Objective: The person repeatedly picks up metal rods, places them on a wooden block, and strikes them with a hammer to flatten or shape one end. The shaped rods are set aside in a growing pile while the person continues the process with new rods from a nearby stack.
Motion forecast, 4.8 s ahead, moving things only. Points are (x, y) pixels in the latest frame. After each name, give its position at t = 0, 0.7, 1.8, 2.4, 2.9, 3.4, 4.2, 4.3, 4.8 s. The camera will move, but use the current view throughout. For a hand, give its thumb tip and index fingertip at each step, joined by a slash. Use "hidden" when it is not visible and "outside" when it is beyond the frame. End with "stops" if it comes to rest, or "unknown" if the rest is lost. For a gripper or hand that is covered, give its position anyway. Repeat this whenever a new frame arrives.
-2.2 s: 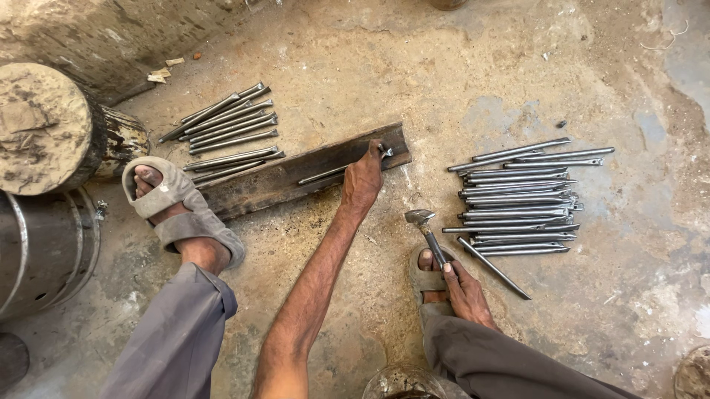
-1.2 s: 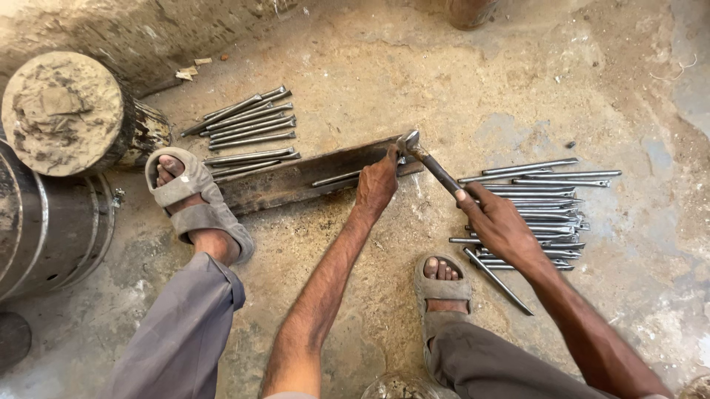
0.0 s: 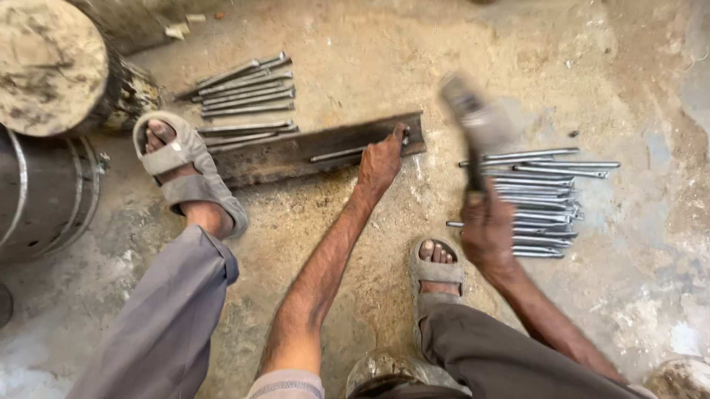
hammer with dark handle: (475, 150) (471, 132) (435, 165) (450, 230) (436, 217) (422, 189) (409, 179) (402, 179) (438, 175)
short metal punch: (402, 133) (403, 134) (400, 137) (399, 199) stops
steel rod with flattened end: (358, 151) (358, 151) (356, 151) (357, 152) (359, 160) (368, 175) stops
left hand: (394, 138)/(403, 114) (390, 144)/(398, 117) (396, 138)/(401, 117) (369, 167)/(366, 151) (356, 162)/(351, 149) (356, 191)/(355, 182) (359, 191)/(356, 179) (361, 189)/(358, 179) (359, 197)/(357, 185)
right hand: (477, 187)/(460, 173) (484, 189)/(471, 204) (452, 188)/(452, 213) (465, 254)/(454, 276) (452, 245)/(443, 268) (440, 214)/(442, 229) (424, 203)/(428, 212) (428, 209)/(431, 218) (448, 200)/(438, 216)

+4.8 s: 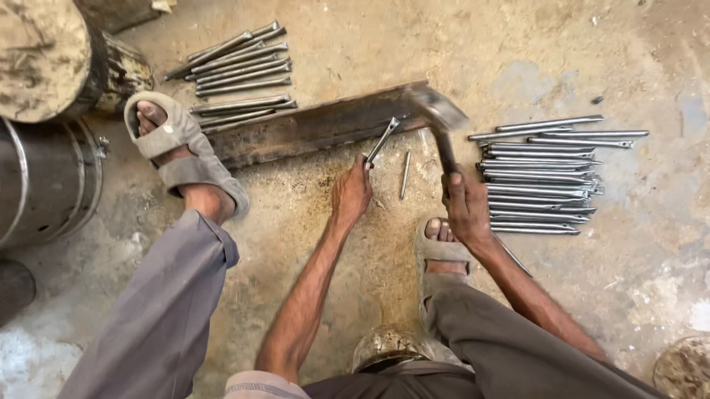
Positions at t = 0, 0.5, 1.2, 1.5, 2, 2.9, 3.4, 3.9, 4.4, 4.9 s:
hammer with dark handle: (445, 146) (444, 151) (449, 152) (434, 146) (424, 163) (427, 207) stops
steel rod with flattened end: (377, 149) (374, 154) (372, 147) (372, 148) (373, 145) (533, 172) hidden hidden hidden hidden
steel rod with flattened end: hidden hidden hidden hidden hidden hidden hidden (243, 85) (367, 119) (361, 123)
left hand: (364, 172)/(361, 160) (368, 169)/(361, 160) (365, 168)/(360, 160) (366, 171)/(361, 161) (367, 168)/(361, 162) (522, 190)/(538, 173) (318, 73)/(322, 54) (238, 87)/(245, 82) (367, 120)/(376, 106) (363, 127)/(369, 116)
right hand: (456, 173)/(446, 191) (458, 183)/(452, 206) (464, 180)/(448, 193) (448, 172)/(440, 188) (438, 176)/(436, 176) (445, 242)/(457, 230) (442, 232)/(454, 228) stops

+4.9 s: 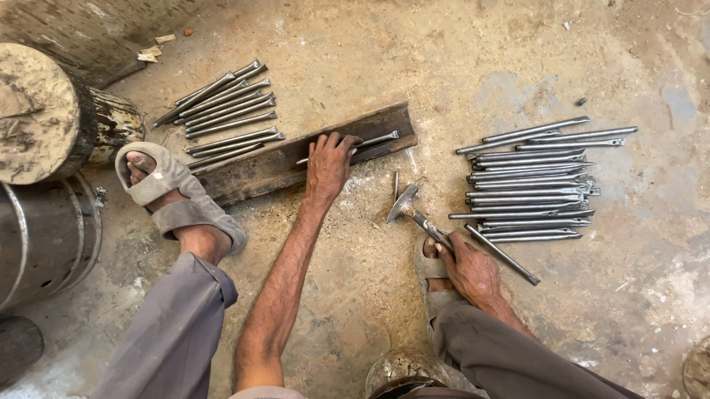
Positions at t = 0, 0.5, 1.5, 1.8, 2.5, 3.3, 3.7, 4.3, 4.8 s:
hammer with dark handle: (423, 223) (444, 208) stops
short metal punch: (396, 186) (396, 186) (373, 144) (380, 132) (380, 127) (377, 126) (376, 127) (382, 128) (385, 128)
left hand: (351, 151)/(356, 140) (372, 166)/(364, 156) (375, 150)/(377, 139) (377, 137)/(380, 119) (380, 136)/(371, 109) (380, 134)/(364, 106) (378, 134)/(362, 106) (381, 133)/(378, 109) (383, 129)/(383, 113)
right hand: (440, 250)/(452, 245) (460, 235)/(462, 237) (461, 232)/(463, 236) (461, 234)/(464, 233) (460, 235)/(464, 234) (461, 234)/(463, 236) stops

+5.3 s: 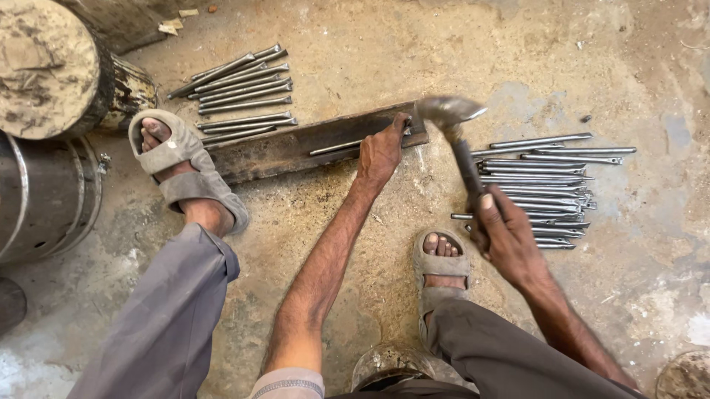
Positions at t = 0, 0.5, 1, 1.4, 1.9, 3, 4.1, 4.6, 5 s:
hammer with dark handle: (464, 158) (495, 122) (502, 125) (507, 122) (461, 138) (465, 181) (452, 221) (454, 209) (441, 173)
left hand: (397, 129)/(405, 111) (400, 125)/(406, 96) (399, 126)/(405, 100) (401, 125)/(406, 101) (399, 125)/(401, 98) (397, 127)/(395, 112) (393, 127)/(392, 114) (396, 132)/(398, 116) (397, 133)/(399, 114)
right hand: (486, 206)/(473, 218) (513, 180)/(492, 190) (499, 177)/(478, 186) (509, 181)/(486, 189) (471, 171)/(467, 167) (481, 222)/(467, 241) (466, 249)/(453, 268) (469, 239)/(460, 262) (459, 207)/(455, 228)

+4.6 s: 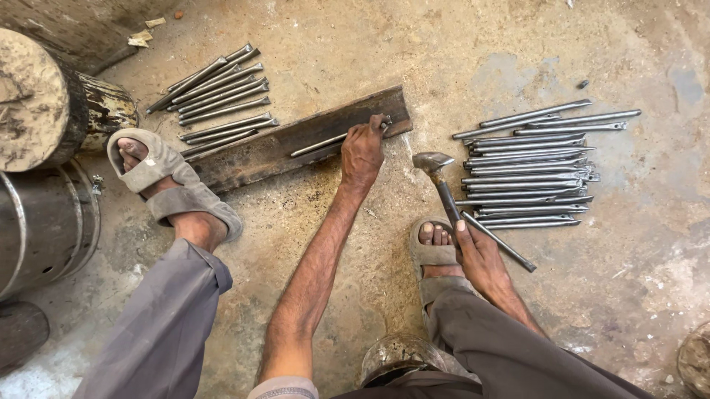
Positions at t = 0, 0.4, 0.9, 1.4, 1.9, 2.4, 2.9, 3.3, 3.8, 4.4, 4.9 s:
hammer with dark handle: (445, 194) (425, 159) (446, 150) (412, 150) (461, 186) (451, 193) (429, 171) (409, 162) (465, 167) (408, 160) (406, 163)
short metal punch: (383, 122) (380, 121) (385, 121) (380, 125) (394, 186) stops
steel rod with flattened end: (341, 139) (340, 138) (341, 139) (340, 139) (340, 136) (341, 138) (364, 157) stops
left hand: (378, 121)/(378, 104) (379, 122)/(378, 102) (379, 121)/(380, 100) (379, 118)/(382, 109) (387, 173)/(376, 155) (332, 142)/(328, 129) (349, 177)/(346, 167) (350, 173)/(351, 166) (352, 178)/(352, 175) (353, 180)/(348, 170) (351, 179)/(349, 167)
right hand: (462, 224)/(456, 247) (447, 193)/(446, 214) (461, 190)/(443, 199) (433, 186)/(436, 205) (472, 215)/(461, 237) (465, 222)/(456, 241) (448, 197)/(447, 213) (431, 185)/(436, 200) (472, 187)/(450, 192) (432, 183)/(436, 194) (426, 183)/(432, 194)

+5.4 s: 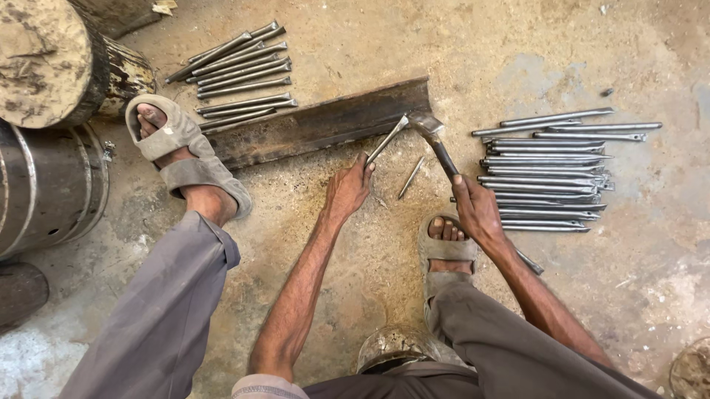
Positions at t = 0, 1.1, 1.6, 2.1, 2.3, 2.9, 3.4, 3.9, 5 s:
hammer with dark handle: (442, 155) (423, 154) (446, 188) (432, 209) (427, 206) (423, 202) (428, 198) (431, 200) (440, 193)
steel rod with flattened end: (382, 146) (377, 149) (388, 143) (438, 153) (514, 178) (526, 171) hidden hidden hidden
steel rod with flattened end: hidden hidden hidden hidden hidden hidden hidden (245, 64) (361, 126)
left hand: (370, 168)/(364, 155) (370, 167)/(362, 152) (381, 164)/(388, 172) (418, 170)/(440, 189) (476, 198)/(473, 194) (509, 202)/(519, 171) (249, 80)/(251, 61) (246, 67)/(250, 42) (362, 126)/(370, 117)
right hand: (460, 179)/(458, 200) (440, 177)/(444, 192) (458, 215)/(458, 227) (436, 228)/(449, 228) (441, 235)/(451, 225) (443, 245)/(448, 240) (444, 230)/(455, 224) (447, 231)/(460, 226) (457, 219)/(460, 218)

